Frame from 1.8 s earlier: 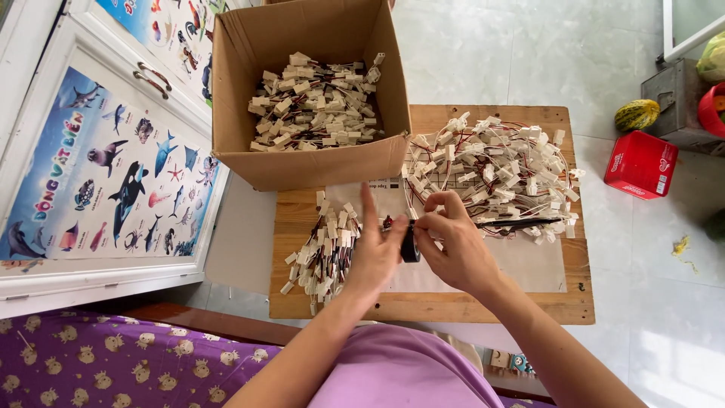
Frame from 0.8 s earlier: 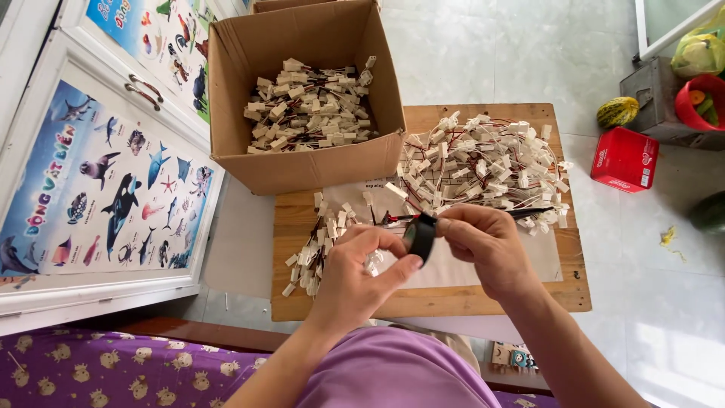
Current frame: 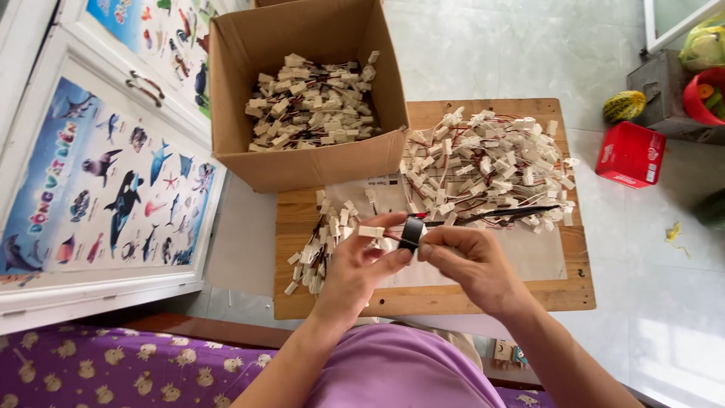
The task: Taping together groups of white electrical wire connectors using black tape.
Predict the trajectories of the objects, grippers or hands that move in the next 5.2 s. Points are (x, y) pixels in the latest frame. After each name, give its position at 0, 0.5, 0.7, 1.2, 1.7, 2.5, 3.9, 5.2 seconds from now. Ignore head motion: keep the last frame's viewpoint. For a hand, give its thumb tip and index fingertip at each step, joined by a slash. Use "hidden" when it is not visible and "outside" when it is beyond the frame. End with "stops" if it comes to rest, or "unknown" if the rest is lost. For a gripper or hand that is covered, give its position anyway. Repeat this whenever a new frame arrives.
black tape roll: (411, 236) (384, 270) (368, 298) (367, 224) (344, 223) (315, 209) (353, 227) (405, 239)
wire bundle with white connectors: (416, 241) (396, 255) (391, 269) (399, 259) (379, 253) (338, 247) hidden hidden
left hand: (409, 255)/(407, 224) (386, 263)/(387, 272) (374, 261)/(380, 262) (377, 229)/(369, 207) (377, 225)/(356, 210) (336, 201)/(322, 196) (358, 223)/(365, 218) (404, 228)/(355, 188)
right hand: (427, 251)/(420, 257) (401, 259)/(397, 248) (397, 274)/(385, 257) (400, 263)/(389, 258) (383, 262)/(376, 268) (439, 170)/(456, 165) (402, 224)/(396, 224) (417, 232)/(415, 232)

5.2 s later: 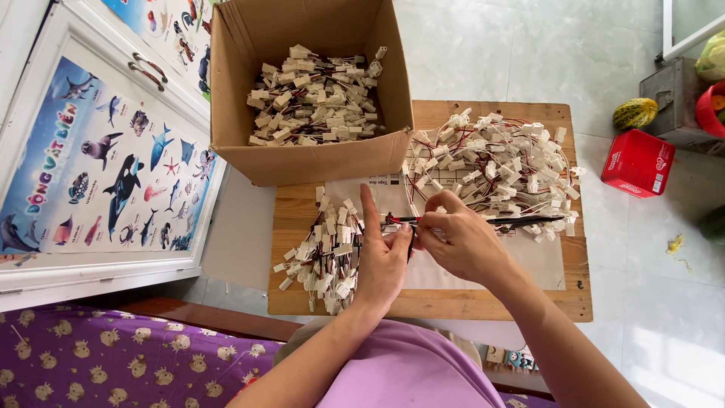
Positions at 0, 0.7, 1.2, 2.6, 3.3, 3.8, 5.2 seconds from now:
black tape roll: (408, 240) (410, 237) (413, 216) (401, 244) (409, 278) (379, 219) (280, 218)
wire bundle with white connectors: (412, 228) (417, 221) (414, 241) (420, 231) (433, 240) (409, 249) hidden
left hand: (407, 229)/(359, 186) (385, 234)/(364, 195) (412, 213)/(398, 165) (408, 253)/(412, 250) (420, 248)/(427, 253) (398, 226)/(388, 203) (301, 214)/(283, 206)
right hand: (420, 234)/(418, 234) (426, 226)/(426, 222) (425, 256)/(423, 256) (420, 241)/(429, 222) (448, 234)/(443, 228) (412, 247)/(399, 246) (474, 248)/(470, 238)

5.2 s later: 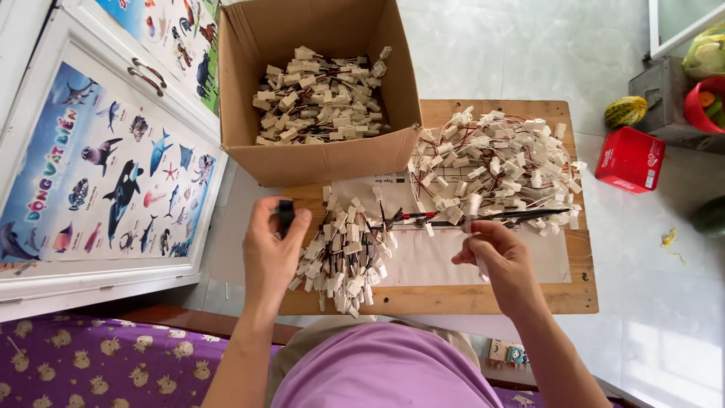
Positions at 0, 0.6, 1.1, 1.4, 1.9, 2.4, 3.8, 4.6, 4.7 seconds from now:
black tape roll: (284, 216) (343, 226) (392, 253) (404, 239) (409, 235) (417, 228) (412, 265) (388, 264) (386, 263)
wire bundle with white connectors: (475, 235) (408, 207) (412, 227) (410, 226) (414, 221) (422, 214) (423, 238) (410, 244) (411, 248)
left hand: (305, 212)/(287, 204) (352, 223)/(353, 219) (395, 251)/(347, 199) (406, 230)/(353, 187) (409, 220)/(359, 181) (386, 211)/(370, 185) (383, 225)/(401, 187) (404, 257)/(402, 255) (403, 252)/(401, 261)
right hand: (476, 243)/(471, 233) (413, 211)/(407, 207) (422, 236)/(418, 230) (419, 234)/(415, 228) (421, 235)/(418, 228) (433, 218)/(430, 209) (429, 243)/(414, 243) (413, 253)/(409, 237) (416, 250)/(415, 237)

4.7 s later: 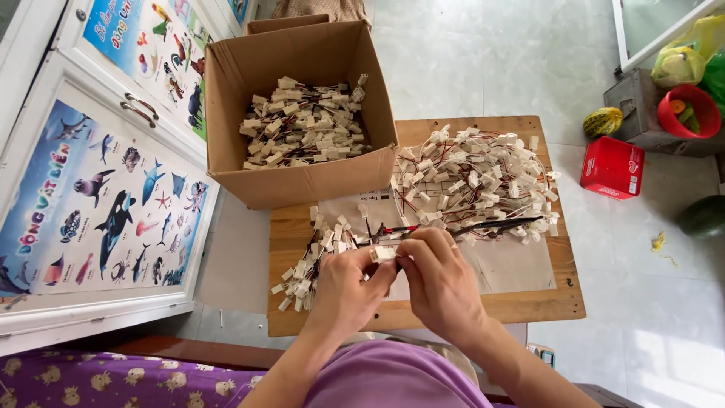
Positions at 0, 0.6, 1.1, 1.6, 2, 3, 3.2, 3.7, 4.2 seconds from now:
black tape roll: (377, 272) (394, 287) (352, 231) (319, 237) (308, 229) (374, 254) (392, 247) (400, 243) (401, 243)
wire bundle with white connectors: (400, 256) (447, 249) (390, 252) (340, 257) hidden hidden hidden hidden hidden
wire bundle with white connectors: hidden hidden hidden hidden (444, 156) (396, 231) (397, 230) (402, 231) (405, 232)
left hand: (392, 261)/(392, 269) (396, 280)/(398, 288) (380, 235)/(365, 215) (346, 243)/(321, 228) (332, 224)/(316, 217) (377, 260)/(336, 205) (393, 246)/(343, 206) (400, 238)/(350, 202) (399, 233)/(350, 198)
right hand: (404, 257)/(402, 244) (466, 225)/(463, 223) (396, 261)/(392, 254) (433, 160)/(428, 158) (450, 161)/(442, 152) (405, 236)/(410, 234) (413, 241)/(409, 236) stops

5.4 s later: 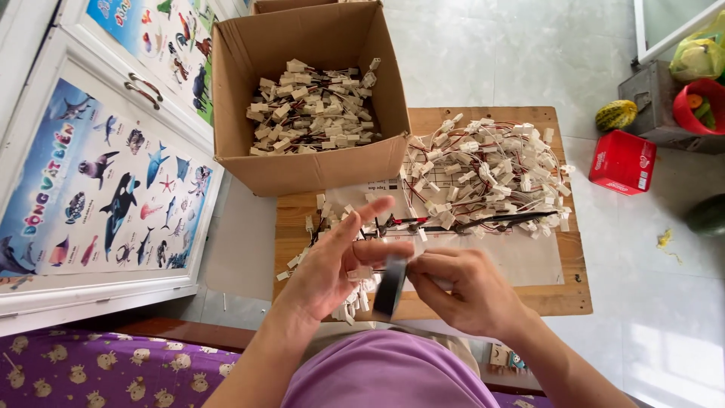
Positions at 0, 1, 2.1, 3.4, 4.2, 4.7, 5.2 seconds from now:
black tape roll: (390, 288) (410, 250) (384, 293) (338, 234) (309, 216) (341, 223) (406, 245)
wire bundle with white connectors: (402, 269) (410, 256) (390, 260) (372, 260) (343, 257) hidden hidden
wire bundle with white connectors: hidden hidden hidden hidden (534, 169) (397, 225) (408, 229)
left hand: (356, 221)/(388, 201) (402, 268)/(382, 219) (383, 272)/(390, 268) (371, 234)/(351, 218) (323, 212)/(317, 202) (346, 230)/(312, 180) (404, 241)/(354, 197)
right hand: (418, 280)/(411, 276) (425, 265)/(419, 273) (394, 262)/(398, 252) (380, 268)/(371, 258) (537, 174)/(524, 168) (401, 231)/(396, 231) (422, 241)/(417, 236)

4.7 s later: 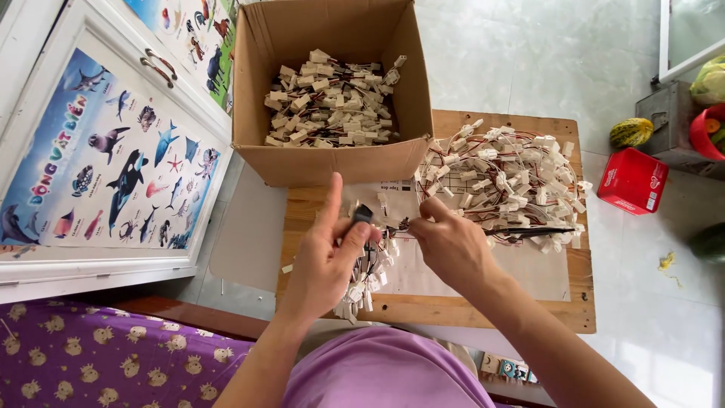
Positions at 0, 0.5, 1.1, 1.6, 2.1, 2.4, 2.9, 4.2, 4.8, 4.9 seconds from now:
black tape roll: (360, 220) (420, 247) (420, 244) (419, 237) (420, 244) (435, 256) (410, 285) (374, 230) (344, 227) (338, 224)
wire bundle with white connectors: (412, 226) (424, 231) (425, 231) (427, 239) (422, 267) (449, 245) (420, 262) (401, 266) (365, 249) (361, 250)
left hand: (365, 228)/(334, 175) (419, 243)/(371, 194) (422, 229)/(384, 188) (389, 213)/(388, 194) (427, 249)/(414, 183) (429, 288)/(417, 271) (425, 282)/(430, 249) (396, 243)/(385, 219) (371, 233)/(350, 216) (368, 229)/(342, 215)
right hand: (416, 232)/(411, 231) (437, 245)/(431, 239) (433, 250)/(426, 241) (443, 250)/(437, 241) (428, 279)/(425, 277) (460, 246)/(450, 250) (437, 265)/(427, 273) (410, 274)/(399, 268) (470, 191)/(457, 180) (469, 191)/(463, 186)

